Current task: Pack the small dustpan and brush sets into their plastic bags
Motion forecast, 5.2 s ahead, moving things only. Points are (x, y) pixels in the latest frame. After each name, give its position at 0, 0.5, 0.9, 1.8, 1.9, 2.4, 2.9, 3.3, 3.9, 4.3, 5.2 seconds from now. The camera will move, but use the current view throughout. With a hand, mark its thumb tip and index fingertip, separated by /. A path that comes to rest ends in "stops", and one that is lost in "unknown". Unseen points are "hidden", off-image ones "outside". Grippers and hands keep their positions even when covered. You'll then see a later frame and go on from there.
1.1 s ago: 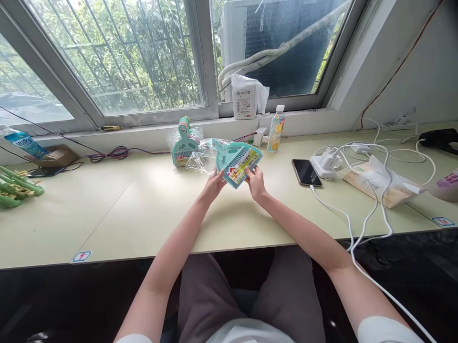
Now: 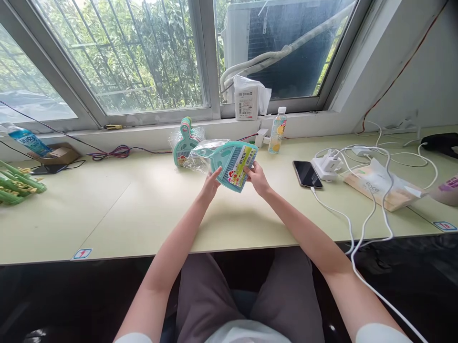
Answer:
teal dustpan: (232, 162) (238, 159) (244, 159) (229, 168) (229, 168) (232, 168) (232, 166) (234, 164) (230, 160) (238, 165) (234, 165)
small teal brush with blue bristles: (230, 160) (237, 158) (242, 158) (227, 167) (227, 167) (230, 166) (230, 165) (232, 162) (229, 158) (236, 162) (233, 162)
colorful paper label card: (240, 166) (248, 163) (253, 164) (241, 171) (242, 171) (244, 169) (242, 169) (241, 167) (237, 166) (244, 171) (240, 171)
clear plastic bag: (211, 158) (195, 151) (192, 155) (193, 151) (195, 153) (197, 154) (207, 158) (213, 157) (214, 155) (223, 160) (222, 159)
left hand: (222, 167)/(221, 160) (205, 163)/(195, 156) (199, 163)/(188, 156) (209, 167)/(198, 156) (208, 167)/(197, 155) (200, 162)/(199, 155) (217, 169)/(220, 164) (228, 172)/(228, 164) (227, 172)/(221, 162) (234, 178)/(232, 169) (231, 177)/(226, 166)
right hand: (242, 166)/(244, 163) (249, 162)/(252, 161) (252, 162)/(256, 162) (242, 172)/(243, 169) (243, 171)/(243, 168) (244, 170)/(244, 167) (242, 168)/(241, 168) (242, 166)/(243, 166) (246, 166)/(239, 165) (248, 173)/(248, 171) (256, 162)/(255, 170)

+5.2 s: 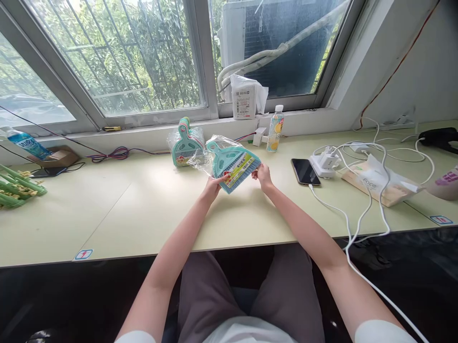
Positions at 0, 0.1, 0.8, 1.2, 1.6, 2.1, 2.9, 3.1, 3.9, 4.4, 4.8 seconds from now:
clear plastic bag: (220, 158) (216, 156) (219, 156) (214, 154) (216, 154) (217, 154) (223, 159) (224, 158) (224, 159) (228, 158) (230, 161)
left hand: (229, 176)/(224, 165) (226, 173)/(220, 163) (230, 176)/(221, 163) (225, 172)/(220, 163) (229, 176)/(221, 165) (228, 175)/(220, 163) (224, 171)/(231, 169) (216, 166)/(225, 164) (231, 175)/(238, 172) (228, 172)/(234, 168) (229, 174)/(230, 166)
right hand: (254, 161)/(253, 169) (256, 157)/(249, 166) (240, 174)/(247, 168) (238, 169)/(238, 166) (237, 168)/(239, 167) (239, 168)/(239, 166) (240, 168)/(241, 165) (240, 167)/(240, 165) (240, 167)/(241, 164) stops

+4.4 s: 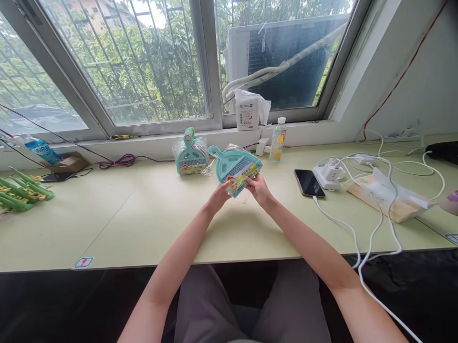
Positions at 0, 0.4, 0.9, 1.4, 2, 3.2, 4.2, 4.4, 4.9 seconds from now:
teal dustpan: (235, 168) (234, 171) (236, 169) (237, 171) (231, 170) (235, 179) (224, 173) (206, 170) (190, 163)
small teal brush with blue bristles: (234, 167) (233, 169) (234, 168) (236, 169) (230, 168) (234, 177) (224, 172) (206, 169) (190, 162)
colorful paper label card: (243, 178) (241, 179) (244, 179) (244, 180) (239, 179) (239, 190) (225, 184) (209, 181) (192, 173)
clear plastic bag: (231, 168) (233, 171) (235, 171) (237, 172) (232, 172) (235, 180) (224, 175) (206, 171) (190, 164)
left hand: (231, 183)/(237, 178) (232, 184)/(233, 176) (231, 182)/(232, 178) (233, 185)/(233, 178) (228, 185)/(227, 177) (230, 189)/(230, 184) (208, 184)/(209, 184) (195, 184)/(189, 180) (193, 187)/(187, 182)
right hand: (244, 176)/(247, 173) (244, 177)/(247, 173) (246, 178)/(247, 172) (245, 176)/(247, 174) (251, 173)/(248, 175) (248, 179)/(249, 177) (240, 183)/(243, 179) (224, 178)/(224, 175) (208, 171)/(206, 166)

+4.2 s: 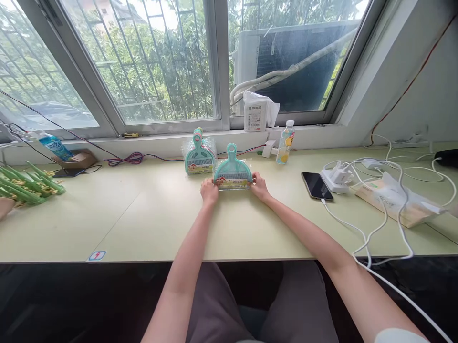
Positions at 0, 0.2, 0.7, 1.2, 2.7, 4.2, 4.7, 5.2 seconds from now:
teal dustpan: (233, 172) (214, 169) (198, 162) stops
small teal brush with blue bristles: (233, 171) (214, 168) (198, 161) stops
colorful paper label card: (233, 184) (217, 180) (200, 172) stops
clear plastic bag: (233, 174) (214, 170) (198, 163) stops
left hand: (216, 183)/(217, 183) (203, 183)/(197, 179) (201, 185)/(195, 181) (203, 184)/(199, 180) (219, 188)/(225, 183) (229, 186)/(232, 184) (229, 184)/(230, 183) (226, 182)/(226, 183)
right hand: (248, 183)/(251, 179) (231, 178)/(232, 174) (215, 170)/(213, 165) (215, 171)/(216, 164) (234, 190)/(229, 191) stops

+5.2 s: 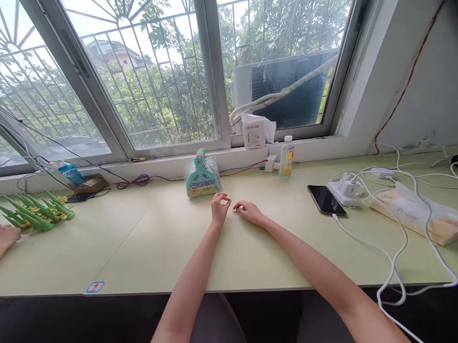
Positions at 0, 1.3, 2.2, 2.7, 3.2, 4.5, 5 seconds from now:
teal dustpan: (203, 180) (200, 181) (234, 193) (228, 191) (237, 190) (240, 193) (239, 194)
small teal brush with blue bristles: (203, 179) (200, 181) (233, 191) (227, 190) (235, 189) (238, 192) (237, 193)
colorful paper label card: (203, 190) (200, 193) (238, 204) (232, 198) (242, 202) stops
clear plastic bag: (203, 180) (200, 182) (234, 194) (228, 193) (232, 189) (185, 200) (200, 211)
left hand: (230, 200)/(230, 201) (209, 197)/(209, 198) (227, 196)/(226, 198) (222, 195)/(221, 195) (221, 192)/(227, 190) (189, 202)/(170, 207) (223, 192)/(215, 185)
right hand: (238, 210)/(233, 211) (215, 188)/(217, 188) (257, 199)/(254, 196) (235, 203)/(234, 211) (242, 201)/(249, 197) (247, 197)/(251, 196) (245, 197)/(248, 196)

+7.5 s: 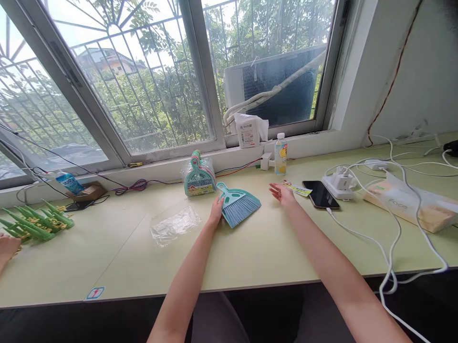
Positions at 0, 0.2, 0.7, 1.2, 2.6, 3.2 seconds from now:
teal dustpan: hidden (240, 207) (245, 209) (246, 215) (232, 208) (228, 209)
small teal brush with blue bristles: hidden (238, 205) (241, 207) (244, 208) (267, 204) (268, 204)
right hand: (276, 186)/(273, 183) (243, 196)/(242, 195) (241, 195)/(244, 200) (249, 192)/(247, 201) (258, 195)/(263, 198) (272, 188)/(268, 188)

